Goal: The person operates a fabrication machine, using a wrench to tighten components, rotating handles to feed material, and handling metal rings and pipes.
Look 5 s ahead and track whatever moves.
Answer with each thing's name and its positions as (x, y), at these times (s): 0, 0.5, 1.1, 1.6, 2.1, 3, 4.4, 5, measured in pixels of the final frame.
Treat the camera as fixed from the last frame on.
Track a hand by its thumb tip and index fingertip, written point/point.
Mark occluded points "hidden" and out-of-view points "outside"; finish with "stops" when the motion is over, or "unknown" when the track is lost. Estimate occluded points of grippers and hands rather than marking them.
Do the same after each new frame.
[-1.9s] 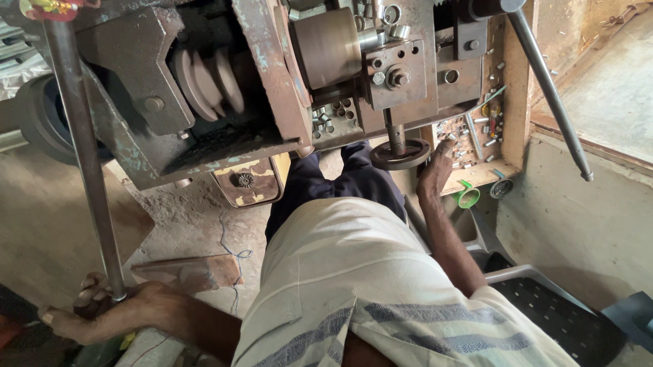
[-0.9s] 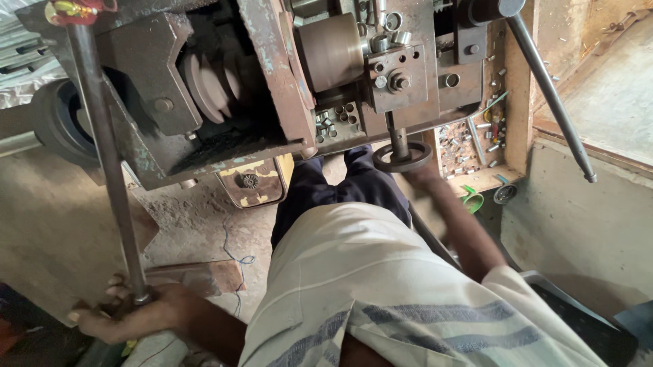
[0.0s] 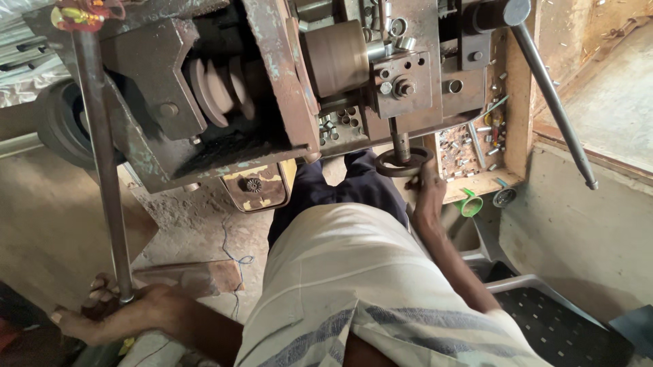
long steel lever: (105, 163) (101, 163) (98, 165) (98, 167) (111, 176) (102, 174) (103, 172) (104, 165)
left hand: (63, 316)/(57, 297) (66, 318)/(49, 304) (64, 324)/(68, 307) (63, 321)/(49, 306) (86, 318)/(82, 314) (67, 326)/(62, 307) (75, 324)/(62, 307) (62, 320)/(56, 301)
right hand: (421, 165)/(405, 174) (454, 151)/(435, 174) (448, 148)/(427, 174) (421, 173)/(412, 176) (390, 170)/(391, 164) (446, 148)/(420, 160) (420, 170)/(413, 175) (384, 179)/(385, 166)

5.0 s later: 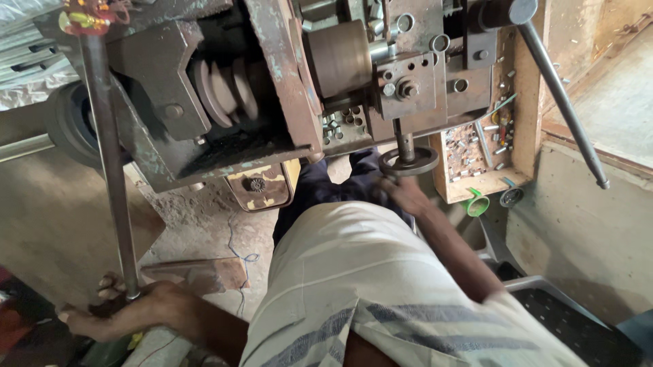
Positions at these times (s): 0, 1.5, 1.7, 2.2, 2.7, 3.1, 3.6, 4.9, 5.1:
long steel lever: (111, 164) (109, 164) (114, 164) (72, 178) (140, 147) (96, 169) (104, 169) (112, 170) (113, 166)
round metal handwheel: (408, 161) (408, 159) (411, 159) (392, 155) (425, 158) (399, 154) (403, 154) stops
left hand: (70, 315)/(64, 297) (72, 315)/(65, 294) (77, 313)/(68, 293) (98, 300)/(65, 308) (93, 293)/(78, 278) (106, 282)/(64, 313) (70, 316)/(70, 301) (78, 318)/(71, 300) (102, 318)/(84, 306)
right hand: (387, 179)/(388, 167) (455, 146)/(429, 164) (429, 160)/(415, 174) (387, 179)/(381, 177) (401, 170)/(397, 170) (382, 172)/(381, 167) (452, 145)/(427, 161) (420, 170)/(413, 178) (390, 165)/(390, 162)

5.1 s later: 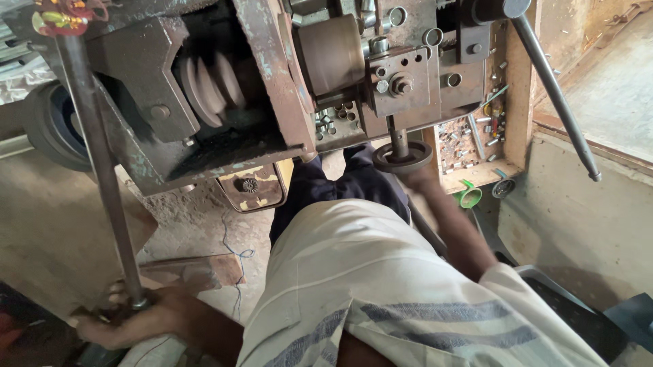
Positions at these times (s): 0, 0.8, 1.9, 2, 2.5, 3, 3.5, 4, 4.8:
left hand: (94, 324)/(75, 311) (61, 318)/(55, 298) (62, 322)/(61, 302) (64, 322)/(63, 302) (70, 318)/(65, 300) (60, 322)/(56, 302) (60, 322)/(58, 302) (71, 318)/(63, 296) (70, 321)/(63, 300)
right hand: (387, 165)/(386, 162) (395, 169)/(393, 174) (445, 137)/(423, 160) (425, 150)/(413, 167) (403, 182)/(397, 179) (378, 171)/(377, 168) (399, 163)/(394, 171) (454, 138)/(433, 162) (424, 151)/(411, 171)

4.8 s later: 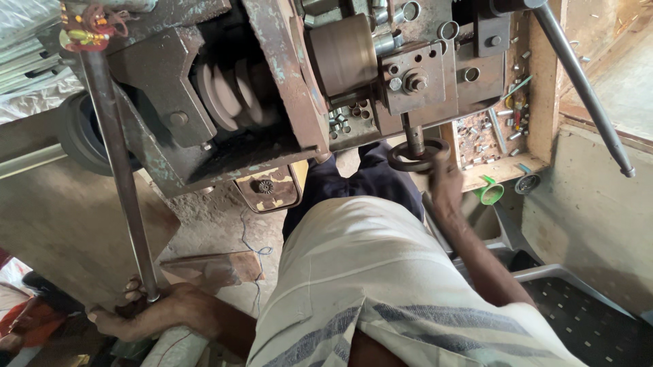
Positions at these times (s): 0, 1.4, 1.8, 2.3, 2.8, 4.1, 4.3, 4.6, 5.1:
left hand: (96, 315)/(90, 295) (94, 313)/(84, 292) (91, 315)/(83, 292) (93, 311)/(84, 290) (94, 310)/(86, 287) (76, 313)/(72, 291) (82, 310)/(73, 289) stops
right hand: (439, 156)/(426, 176) (398, 173)/(398, 170) (462, 146)/(434, 155) (468, 139)/(446, 163) (391, 158)/(395, 159) (423, 163)/(416, 173) (462, 150)/(438, 161) (474, 146)/(447, 168) (470, 140)/(433, 149)

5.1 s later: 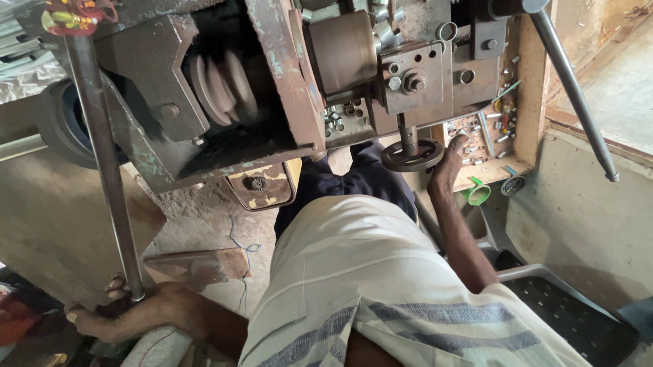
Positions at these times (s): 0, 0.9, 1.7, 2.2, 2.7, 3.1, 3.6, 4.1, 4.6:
long steel lever: (107, 165) (121, 167) (118, 169) (110, 166) (109, 164) (112, 161) (118, 162) (103, 162) (111, 164)
left hand: (78, 317)/(69, 293) (97, 318)/(114, 298) (88, 316)/(78, 296) (79, 313)/(76, 290) (83, 314)/(77, 290) (82, 312)/(74, 291) (132, 287)/(100, 304) (81, 316)/(61, 296) (84, 309)/(77, 285)
right hand: (467, 139)/(430, 148) (415, 158)/(407, 158) (433, 160)/(419, 172) (465, 144)/(444, 168) (466, 138)/(432, 150) (392, 157)/(393, 149) (408, 156)/(402, 152) (415, 157)/(411, 153) (463, 143)/(436, 155)

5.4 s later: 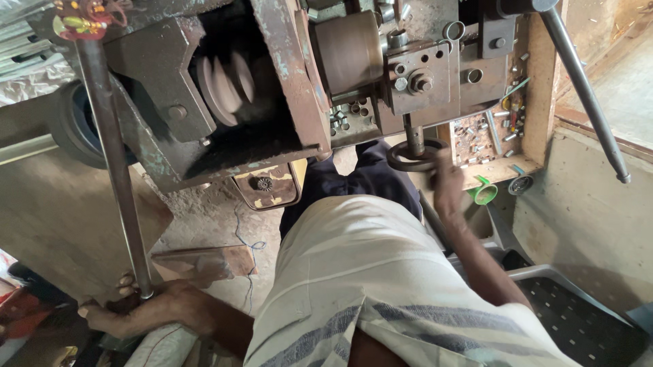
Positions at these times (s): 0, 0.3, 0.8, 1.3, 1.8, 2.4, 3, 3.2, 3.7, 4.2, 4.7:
left hand: (95, 313)/(84, 294) (86, 315)/(81, 288) (138, 288)/(93, 308) (78, 315)/(79, 294) (85, 315)/(82, 287) (90, 316)/(86, 291) (89, 313)/(84, 288) (104, 306)/(78, 307) (87, 324)/(84, 298) (86, 320)/(79, 294) (89, 315)/(89, 289)
right hand: (442, 152)/(426, 161) (411, 159)/(409, 159) (416, 162)/(412, 159) (407, 163)/(406, 156) (466, 152)/(436, 167) (470, 142)/(440, 161) (398, 162)/(400, 158) (425, 176)/(419, 177) (396, 172)/(397, 163) (407, 173)/(403, 180) (469, 140)/(438, 156)

